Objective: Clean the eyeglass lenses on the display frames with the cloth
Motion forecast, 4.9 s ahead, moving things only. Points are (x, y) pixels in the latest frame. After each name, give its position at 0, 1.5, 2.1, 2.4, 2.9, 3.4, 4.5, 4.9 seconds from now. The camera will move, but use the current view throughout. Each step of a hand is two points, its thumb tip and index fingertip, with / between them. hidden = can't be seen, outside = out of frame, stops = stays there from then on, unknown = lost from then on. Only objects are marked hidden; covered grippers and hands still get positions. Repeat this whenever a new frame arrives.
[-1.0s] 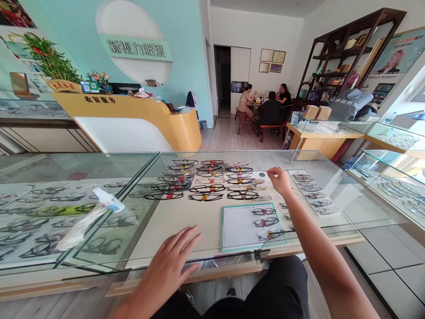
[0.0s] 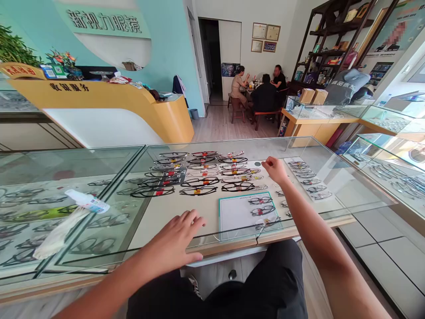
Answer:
black-framed eyeglasses: (238, 186) (203, 162) (202, 166) (203, 166) (203, 166) (205, 167) (200, 164) (200, 163)
left hand: (196, 246)/(203, 230) (203, 162)/(201, 164) (202, 168)/(202, 170) (203, 169)/(203, 172) (206, 172)/(203, 173) (207, 174)/(203, 174) (203, 166)/(199, 170) (201, 165)/(199, 168)
right hand: (263, 163)/(267, 168) (235, 163)/(235, 166) (217, 176)/(217, 175) (214, 176)/(217, 177) (214, 179)/(216, 179) (215, 179)/(218, 179) (219, 166)/(224, 167) (231, 151)/(233, 154)

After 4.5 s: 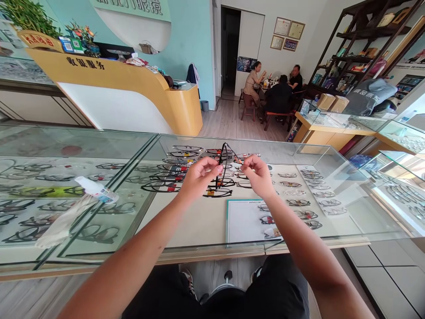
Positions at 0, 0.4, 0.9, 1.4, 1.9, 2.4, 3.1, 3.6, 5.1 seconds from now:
black-framed eyeglasses: (222, 164) (222, 163) (224, 164) (227, 167) (212, 157) (207, 155) (231, 167) (237, 171) (235, 176)
left hand: (226, 168)/(219, 169) (222, 165)/(217, 167) (225, 166)/(223, 167) (229, 174)/(225, 173) (215, 158)/(213, 160) (210, 156)/(208, 157) (228, 172)/(230, 168) (226, 173)/(225, 171) (226, 181)/(219, 181)
right hand: (241, 168)/(246, 170) (256, 154)/(258, 157) (257, 158)/(257, 157) (233, 173)/(228, 163) (237, 171)/(238, 167) (233, 175)/(231, 164) (225, 180)/(227, 181) (234, 178)/(223, 177) (230, 188)/(224, 190)

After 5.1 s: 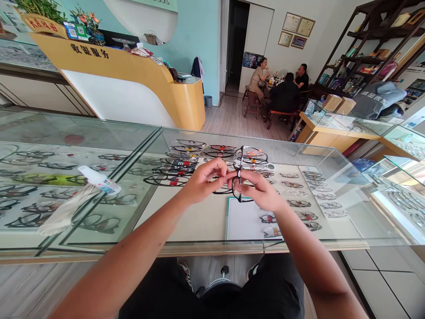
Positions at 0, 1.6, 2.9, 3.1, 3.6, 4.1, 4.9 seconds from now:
black-framed eyeglasses: (239, 174) (247, 164) (236, 175) (233, 176) (238, 171) (248, 165) (259, 158)
small white spray bottle: (100, 181) (97, 180) (213, 172) (216, 173) (217, 173) (223, 178) (155, 157)
left hand: (230, 179)/(223, 178) (123, 180)/(111, 176) (214, 155)/(218, 179) (220, 161)/(223, 179) (222, 162)/(223, 180) (230, 171)/(224, 186) unknown
right hand: (234, 186)/(227, 188) (246, 167)/(237, 170) (235, 176)/(222, 187) (232, 179)/(220, 189) (238, 172)/(224, 182) (249, 165)/(232, 171) (262, 158)/(246, 162)

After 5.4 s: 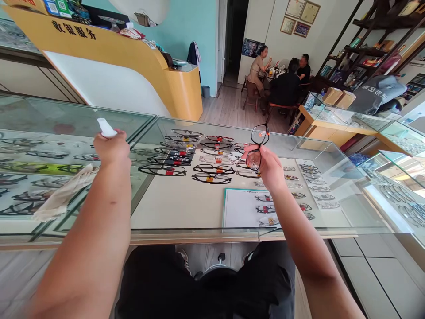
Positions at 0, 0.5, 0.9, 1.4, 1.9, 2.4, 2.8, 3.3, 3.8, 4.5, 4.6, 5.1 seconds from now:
black-framed eyeglasses: (258, 147) (257, 148) (257, 148) (255, 152) (252, 154) (253, 152) (255, 152) (246, 161) (243, 162) (242, 161) (242, 161) (233, 168)
small white spray bottle: (110, 132) (123, 140) (125, 142) stops
cream cleaning cloth: (64, 194) (64, 194) (64, 194) (77, 185) (58, 177) (184, 156) (220, 159) (215, 166) (220, 161) (220, 166) (220, 166) (215, 158)
left hand: (129, 133)/(120, 131) (140, 142)/(132, 140) (137, 139)/(117, 137) (88, 189)/(66, 184) (72, 178)/(73, 172) (189, 147)/(194, 152) (230, 151)/(227, 152) (216, 155)/(211, 159) (220, 154)/(212, 161) (227, 161)/(216, 167) (227, 161)/(216, 166) (217, 149)/(209, 156)
right hand: (261, 146)/(245, 151) (260, 146)/(243, 153) (260, 147)/(244, 153) (257, 151)/(243, 155) (253, 153)/(239, 158) (254, 151)/(238, 158) (257, 151)/(239, 161) (248, 162)/(230, 172) (244, 162)/(228, 171) (243, 161)/(228, 173) (243, 161)/(228, 173) (234, 169)/(219, 182)

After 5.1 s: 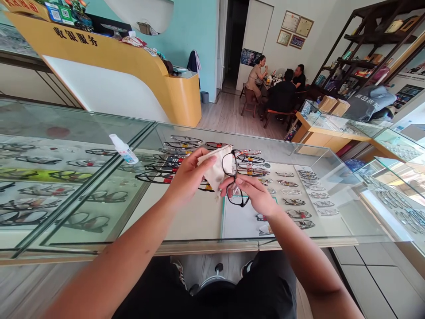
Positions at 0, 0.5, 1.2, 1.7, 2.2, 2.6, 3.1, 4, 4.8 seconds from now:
black-framed eyeglasses: (234, 177) (234, 177) (233, 181) (234, 182) (232, 183) (234, 180) (231, 181) (231, 180) (231, 162)
cream cleaning cloth: (216, 166) (227, 166) (228, 170) (225, 171) (224, 171) (224, 169) (221, 174) (223, 169) (221, 157)
left hand: (219, 157)/(210, 164) (212, 151)/(222, 164) (234, 173)/(229, 176) (228, 174)/(229, 176) (232, 173)/(227, 178) (223, 166)/(225, 172) (226, 165)/(224, 172) (221, 162)/(223, 170) (225, 144)/(228, 149)
right hand: (235, 179)/(220, 191) (234, 179)/(220, 192) (230, 181)/(219, 198) (232, 183)/(224, 201) (229, 185)/(221, 203) (232, 182)/(224, 197) (229, 182)/(222, 199) (230, 181)/(224, 196) (230, 163)/(226, 177)

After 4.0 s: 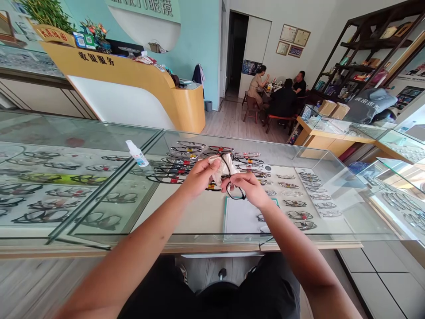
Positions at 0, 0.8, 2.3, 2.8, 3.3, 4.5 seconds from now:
black-framed eyeglasses: (230, 177) (230, 162) (228, 162) (237, 157) (241, 151) (242, 151)
cream cleaning cloth: (222, 168) (221, 157) (221, 156) (223, 157) hidden (232, 170)
left hand: (221, 161)/(223, 169) (224, 146)/(228, 151) (224, 147)/(225, 155) (221, 144)/(227, 146) unknown
right hand: (229, 179)/(224, 192) (229, 162)/(226, 175) (227, 163)/(223, 177) (240, 154)/(233, 167) (244, 151)/(233, 157) (244, 150)/(234, 157)

